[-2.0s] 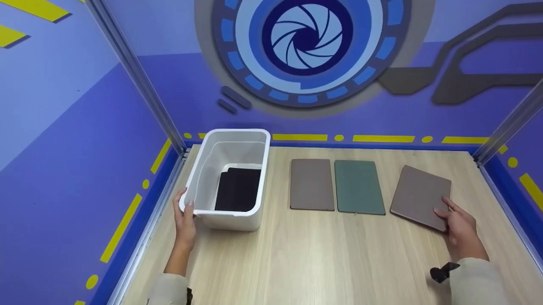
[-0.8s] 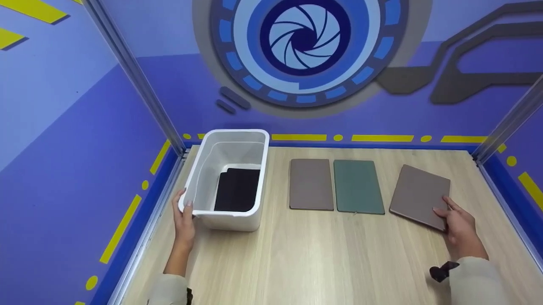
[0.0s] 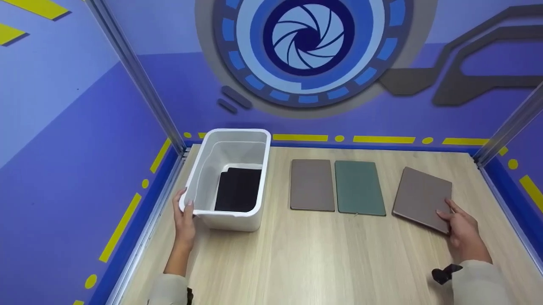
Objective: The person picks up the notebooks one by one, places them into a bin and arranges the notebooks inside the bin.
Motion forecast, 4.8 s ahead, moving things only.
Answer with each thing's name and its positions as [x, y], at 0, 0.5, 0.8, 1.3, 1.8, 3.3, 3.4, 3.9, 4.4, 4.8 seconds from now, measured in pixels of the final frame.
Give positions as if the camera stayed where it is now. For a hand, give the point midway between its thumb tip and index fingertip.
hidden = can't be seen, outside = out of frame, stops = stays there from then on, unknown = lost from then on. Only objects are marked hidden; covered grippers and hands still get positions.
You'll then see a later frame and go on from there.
brown notebook: [423, 199] [422, 200] [421, 201] [420, 198] [417, 192] [400, 183] [397, 182] [389, 177] [387, 175] [379, 173]
right hand: [442, 206] [443, 207] [443, 207] [438, 204] [436, 200] [418, 190] [417, 189] [409, 183] [407, 181] [400, 178]

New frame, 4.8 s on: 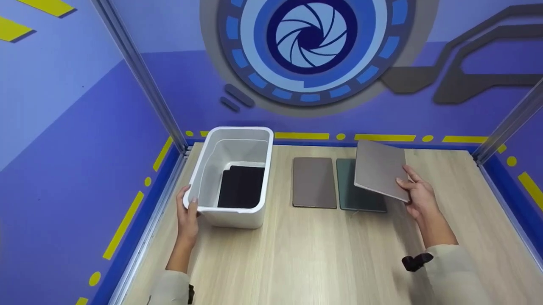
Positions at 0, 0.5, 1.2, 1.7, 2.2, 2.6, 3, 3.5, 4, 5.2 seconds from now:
brown notebook: [381, 170] [368, 167] [347, 166] [336, 161] [324, 156] [314, 155] [307, 155] [296, 160] [286, 162] [263, 162]
right hand: [402, 175] [390, 172] [369, 169] [359, 164] [345, 159] [336, 158] [329, 158] [318, 161] [308, 163] [286, 162]

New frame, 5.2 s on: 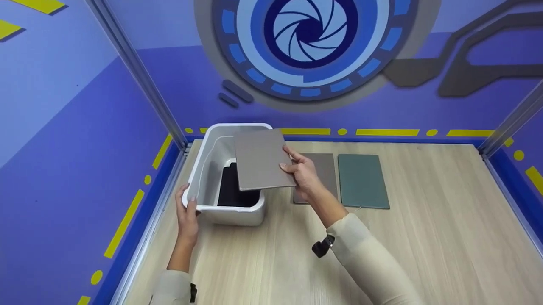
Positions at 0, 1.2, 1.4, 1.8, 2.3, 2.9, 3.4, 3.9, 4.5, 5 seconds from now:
brown notebook: [262, 159] [241, 160] [237, 161] [233, 162] [232, 162] [231, 162] [231, 163] [229, 170] [240, 185] [240, 185]
right hand: [285, 159] [262, 159] [259, 160] [255, 162] [254, 163] [253, 164] [253, 164] [247, 169] [250, 169] [252, 165]

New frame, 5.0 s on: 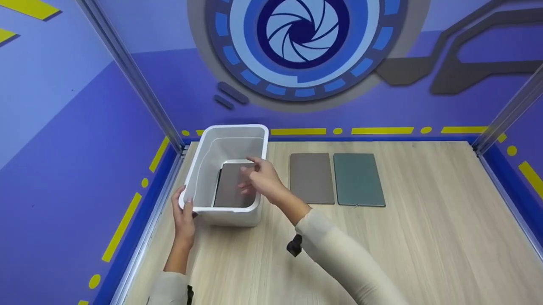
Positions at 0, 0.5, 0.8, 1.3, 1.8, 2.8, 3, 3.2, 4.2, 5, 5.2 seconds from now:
right hand: [248, 166] [252, 162] [262, 160] [282, 160] [308, 164] [367, 175] [379, 181] [382, 186] [377, 190] stops

